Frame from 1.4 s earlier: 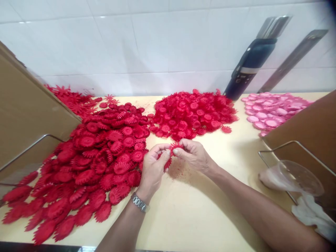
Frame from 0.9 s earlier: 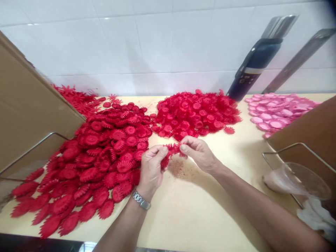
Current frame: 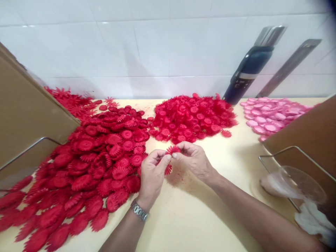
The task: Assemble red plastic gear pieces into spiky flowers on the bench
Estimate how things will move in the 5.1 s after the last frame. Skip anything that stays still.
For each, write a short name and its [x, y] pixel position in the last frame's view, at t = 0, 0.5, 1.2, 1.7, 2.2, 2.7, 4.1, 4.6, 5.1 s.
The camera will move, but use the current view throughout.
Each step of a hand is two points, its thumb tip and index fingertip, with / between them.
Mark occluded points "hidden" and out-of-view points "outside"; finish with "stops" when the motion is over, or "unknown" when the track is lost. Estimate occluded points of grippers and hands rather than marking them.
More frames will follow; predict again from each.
thin stack of red spiky flower pieces: [173, 150] [177, 154] [175, 129] hidden hidden hidden hidden hidden hidden
thick stack of red gear-shaped pieces: hidden hidden hidden hidden [133, 159] [133, 160] [287, 174] [295, 171] [296, 171]
left hand: [171, 155]/[169, 157] [177, 156]/[174, 158] [176, 131]/[176, 133] [127, 137]/[134, 139] [120, 181]/[129, 175] [129, 168]/[137, 165] unknown
right hand: [172, 154]/[173, 152] [176, 148]/[181, 158] [190, 124]/[193, 132] [157, 158]/[158, 161] [138, 163]/[136, 156] [140, 163]/[135, 161] [292, 179]/[284, 183] [303, 178]/[287, 171] [303, 177]/[290, 169]

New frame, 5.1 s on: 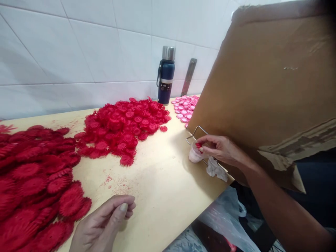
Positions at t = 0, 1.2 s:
thick stack of red gear-shaped pieces: [198, 146] [101, 189]
left hand: [128, 206]/[128, 202] [110, 183]/[108, 182]
right hand: [201, 148]/[197, 145] [132, 173]/[125, 171]

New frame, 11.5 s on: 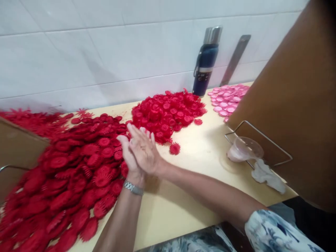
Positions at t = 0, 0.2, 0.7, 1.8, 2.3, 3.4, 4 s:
thick stack of red gear-shaped pieces: hidden hidden [144, 150] [124, 174] [131, 172] [140, 159] [139, 155]
left hand: [115, 138]/[137, 128] [122, 135]/[141, 123] [133, 135]/[146, 136] [129, 171]/[125, 159] [137, 166]/[137, 165] [140, 151]/[145, 147] [143, 160]/[143, 143]
right hand: [124, 147]/[123, 131] [130, 131]/[130, 119] [157, 125]/[150, 127] [169, 149]/[166, 146] [158, 129]/[153, 122] [144, 155]/[143, 156] [144, 156]/[143, 157]

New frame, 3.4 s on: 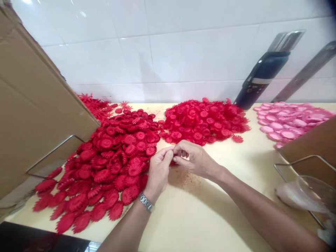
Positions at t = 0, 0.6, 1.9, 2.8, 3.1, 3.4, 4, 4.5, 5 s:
thick stack of red gear-shaped pieces: [173, 160] [171, 156] [172, 157] [173, 163] [172, 168] [173, 165] [174, 157] [174, 162] [174, 162]
left hand: [175, 152]/[180, 149] [176, 162]/[178, 145] [178, 157]/[178, 153] [177, 157]/[175, 164] [175, 152]/[173, 165] [172, 152]/[175, 164] [181, 158]/[181, 159] [180, 160]/[179, 162] [179, 158]/[178, 163]
right hand: [178, 157]/[177, 159] [176, 158]/[175, 159] [178, 153]/[180, 157] [186, 140]/[185, 142] [172, 165]/[178, 158] [175, 162]/[177, 163] [181, 156]/[180, 160] [186, 142]/[189, 145] [198, 129]/[193, 126]

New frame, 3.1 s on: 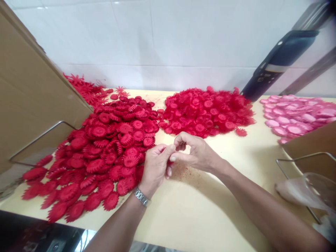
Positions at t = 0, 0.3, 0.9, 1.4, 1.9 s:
thick stack of red gear-shaped pieces: [171, 160] [172, 157] [173, 149] [173, 154] [174, 155]
left hand: [175, 144]/[172, 157] [172, 144]/[174, 156] [181, 151]/[181, 151] [180, 152]/[178, 154] [179, 150]/[177, 155]
right hand: [171, 157]/[178, 151] [174, 154]/[177, 155] [181, 148]/[180, 152] [187, 133]/[190, 136] [200, 119]/[196, 116]

